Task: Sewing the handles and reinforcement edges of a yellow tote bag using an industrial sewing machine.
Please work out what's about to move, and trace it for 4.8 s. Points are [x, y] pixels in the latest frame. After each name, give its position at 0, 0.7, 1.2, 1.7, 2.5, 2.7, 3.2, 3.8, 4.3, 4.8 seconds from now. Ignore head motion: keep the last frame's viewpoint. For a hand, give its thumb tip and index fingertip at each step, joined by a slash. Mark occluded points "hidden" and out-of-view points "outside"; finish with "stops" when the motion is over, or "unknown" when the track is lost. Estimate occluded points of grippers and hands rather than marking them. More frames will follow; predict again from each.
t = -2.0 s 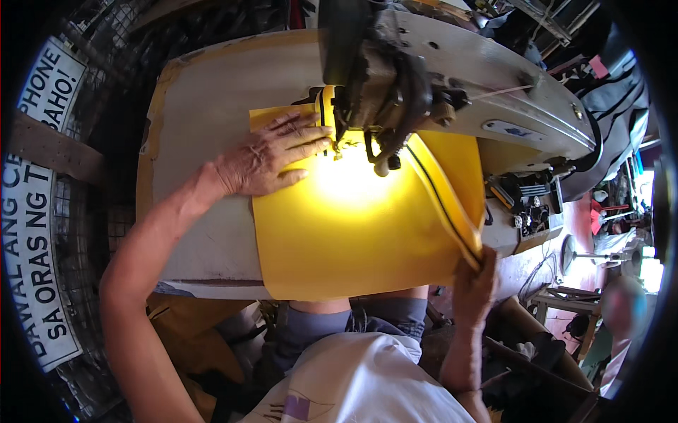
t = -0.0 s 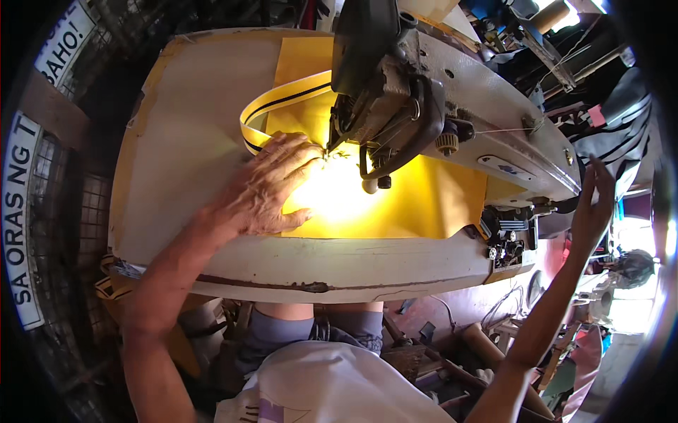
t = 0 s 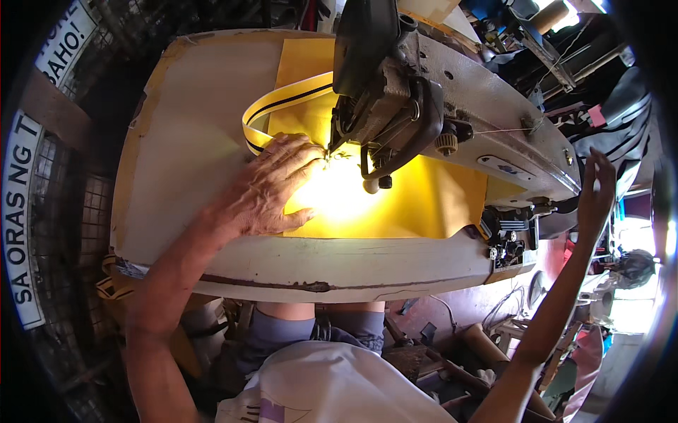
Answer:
yellow fabric bag panel: [366, 185] [363, 189] [361, 187] [362, 185] [288, 137] [280, 132] [278, 131] [279, 121] [273, 118] [278, 116]
yellow strap with black stripe: [261, 108] [261, 107] [258, 109] [261, 105] [262, 239] [277, 261] [271, 260] [278, 254] stops
black sewing machine handwheel: [578, 190] [582, 191] [590, 184] [586, 187] [585, 196] [585, 196] [585, 196] [585, 196] [584, 191] [589, 203]
left hand: [312, 209]/[322, 161] [312, 204]/[320, 150] [314, 202]/[324, 145] [314, 202]/[323, 147] [288, 252]/[242, 202] [290, 269]/[253, 236] [310, 203]/[322, 179] [315, 216]/[320, 173] [318, 208]/[320, 150] [320, 211]/[322, 155]
right hand: [591, 164]/[593, 154] [583, 164]/[582, 149] [600, 160]/[599, 149] [582, 194]/[584, 186] [420, 144]/[422, 116] [389, 170]/[394, 152] [360, 180]/[363, 170] [379, 164]/[380, 143] [592, 193]/[592, 176] [574, 222]/[582, 215]

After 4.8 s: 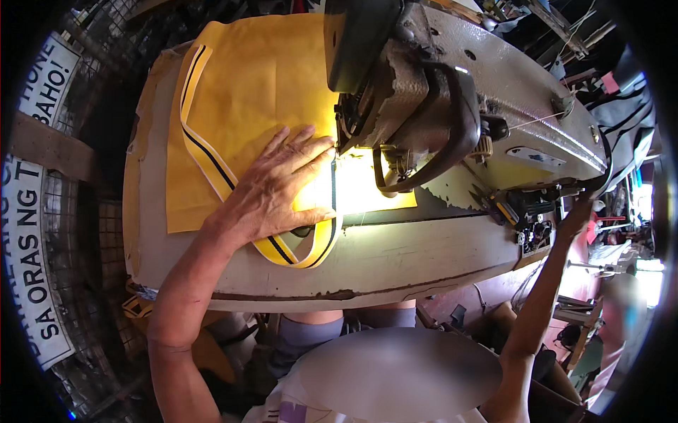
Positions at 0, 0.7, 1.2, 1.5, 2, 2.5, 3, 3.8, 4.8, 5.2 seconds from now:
yellow fabric bag panel: [270, 122] [269, 122] [272, 224] [267, 222] [259, 219] [264, 209] [266, 207] hidden [261, 207] [263, 205]
yellow strap with black stripe: [295, 261] [289, 252] [385, 249] [382, 261] [379, 262] [383, 251] [408, 218] hidden [407, 212] [408, 213]
black sewing machine handwheel: [606, 169] [599, 157] [605, 166] stops
left hand: [330, 214]/[324, 154] [316, 196]/[315, 139] [296, 253]/[267, 207] [321, 213]/[313, 173] [315, 220]/[319, 182] [320, 218]/[319, 175] [323, 217]/[323, 174] unknown
right hand: [593, 190]/[600, 182] [601, 154]/[595, 149] [396, 219]/[395, 196] [351, 209]/[348, 188] [346, 218]/[346, 189] [351, 211]/[346, 180] [522, 218]/[535, 201] unknown

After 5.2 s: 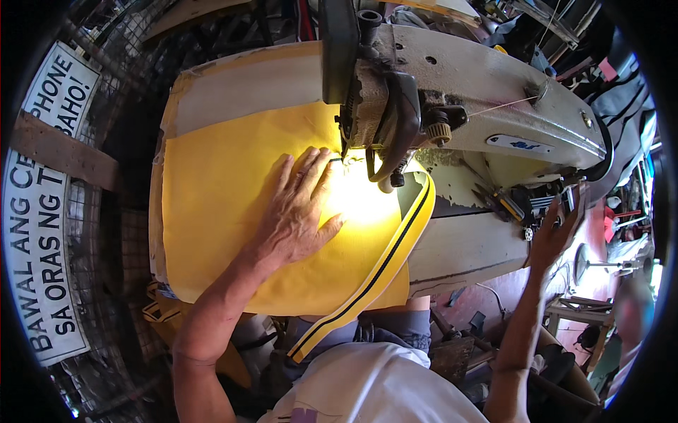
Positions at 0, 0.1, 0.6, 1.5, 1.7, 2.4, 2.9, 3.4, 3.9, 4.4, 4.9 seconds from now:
yellow fabric bag panel: [281, 209] [276, 213] [281, 208] [281, 176] [278, 176] [293, 200] [293, 200] [287, 190] stops
yellow strap with black stripe: [416, 215] [409, 211] [413, 211] [380, 199] [380, 180] [394, 192] [413, 176] [424, 183] [436, 171] [425, 176] [423, 180]
left hand: [340, 215]/[332, 163] [336, 214]/[326, 163] [340, 211]/[335, 159] [330, 133]/[329, 119] [320, 141]/[315, 131] [361, 296]/[352, 273] [349, 302]/[350, 288] [343, 250]/[344, 214] [365, 288]/[390, 266] [400, 282]/[411, 269] [401, 283]/[408, 273]
right hand: [561, 198]/[578, 183] [595, 152]/[604, 135] [589, 179]/[599, 165] [615, 145]/[615, 136] [429, 277]/[421, 249] [368, 288]/[364, 266] [389, 241]/[390, 212] [384, 311]/[369, 279] [405, 244]/[411, 183] [425, 291]/[432, 269] [420, 297]/[431, 273]

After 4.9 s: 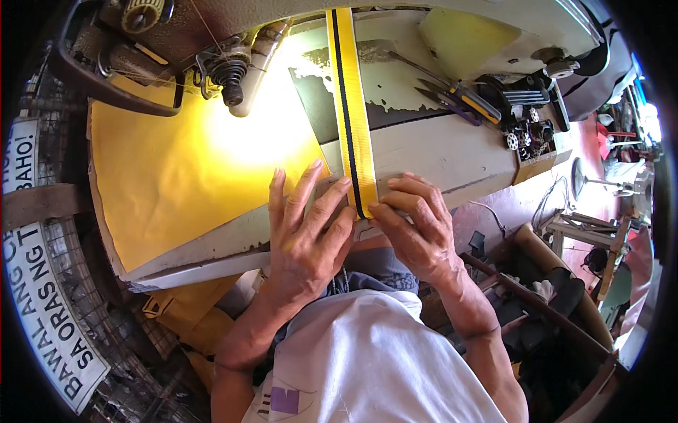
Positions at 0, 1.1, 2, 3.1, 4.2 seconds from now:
yellow fabric bag panel: [196, 159] [196, 159] [196, 159] [196, 159] [173, 160]
yellow strap with black stripe: [347, 90] [349, 82] [343, 84] [314, 68] [272, 125]
left hand: [346, 223]/[350, 210] [361, 237]/[358, 213] [354, 230]/[359, 203] [248, 169]/[249, 162] [242, 178]/[228, 140]
right hand: [376, 237]/[379, 205] [380, 206]/[389, 198] [377, 233]/[377, 195] [271, 161]/[270, 148] [269, 133]/[269, 122]

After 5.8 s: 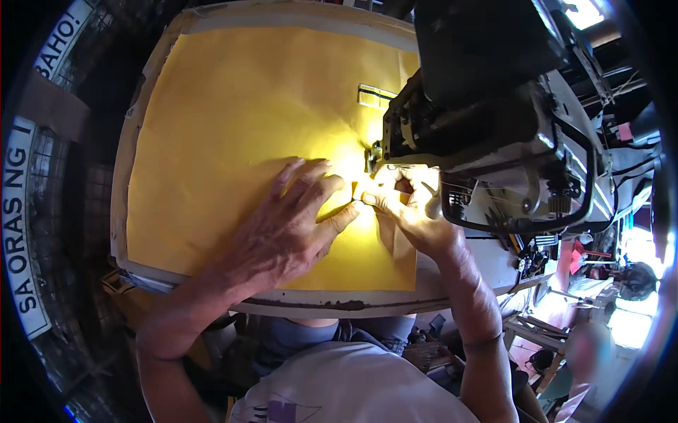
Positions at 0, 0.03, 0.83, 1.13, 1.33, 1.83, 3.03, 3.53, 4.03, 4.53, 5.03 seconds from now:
yellow fabric bag panel: [275, 153] [278, 152] [287, 151] [288, 152] [290, 151] [290, 150] [297, 155] [284, 159] stops
yellow strap with black stripe: [371, 190] [374, 191] [375, 194] [376, 194] [377, 194] [374, 194] [392, 198] [448, 191] [451, 179] stops
left hand: [327, 232]/[355, 206] [328, 231]/[356, 206] [330, 229]/[349, 197] [329, 228]/[350, 195] [329, 228]/[349, 196] [327, 231]/[348, 205] [351, 249]/[357, 206] [348, 253]/[353, 209] [350, 241]/[354, 196] [346, 248]/[351, 203] [350, 248]/[350, 206]
right hand: [373, 198]/[383, 192] [374, 195]/[384, 193] [372, 196]/[375, 185] [374, 193]/[375, 186] [374, 193]/[376, 186] [372, 195]/[374, 190] [396, 180]/[399, 168] [375, 196]/[375, 178] [385, 193]/[381, 177] [375, 202]/[375, 180] [373, 205]/[384, 180]

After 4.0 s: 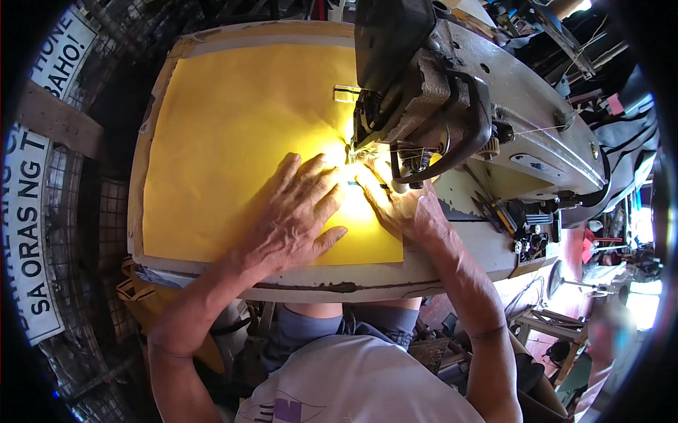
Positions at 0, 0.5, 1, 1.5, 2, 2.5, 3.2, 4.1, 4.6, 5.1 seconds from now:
yellow strap with black stripe: [434, 166] [434, 170] [435, 170] [434, 171] [382, 184] [431, 159] [436, 162] [429, 170] [433, 170] [445, 165]
left hand: [344, 229]/[344, 187] [340, 236]/[342, 194] [344, 236]/[341, 197] [343, 236]/[342, 195] [342, 234]/[341, 194] [343, 231]/[339, 191] [343, 229]/[341, 190] [339, 233]/[344, 193] [339, 233]/[342, 193] [334, 209]/[341, 186]
right hand: [376, 186]/[371, 171] [364, 192]/[362, 172] [364, 196]/[373, 172] [355, 202]/[355, 159] [380, 171]/[375, 163] [374, 172]/[366, 160] [372, 167]/[371, 155] [380, 231]/[364, 208] [380, 225]/[366, 198] [369, 204]/[371, 184]

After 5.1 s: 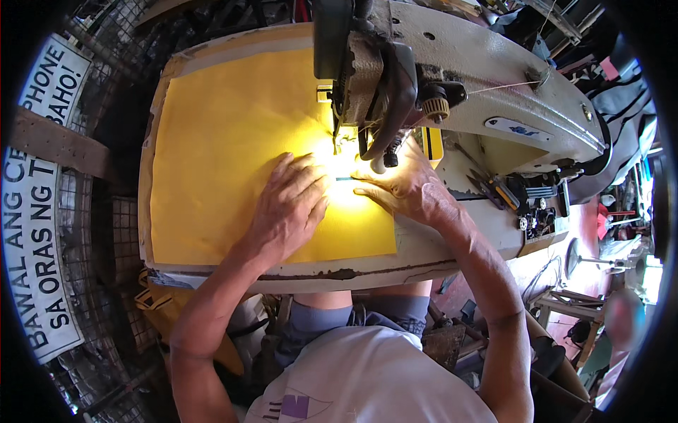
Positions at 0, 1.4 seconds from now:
left hand: [327, 200]/[332, 178] [320, 178]/[329, 159]
right hand: [361, 193]/[361, 173] [362, 166]/[367, 154]

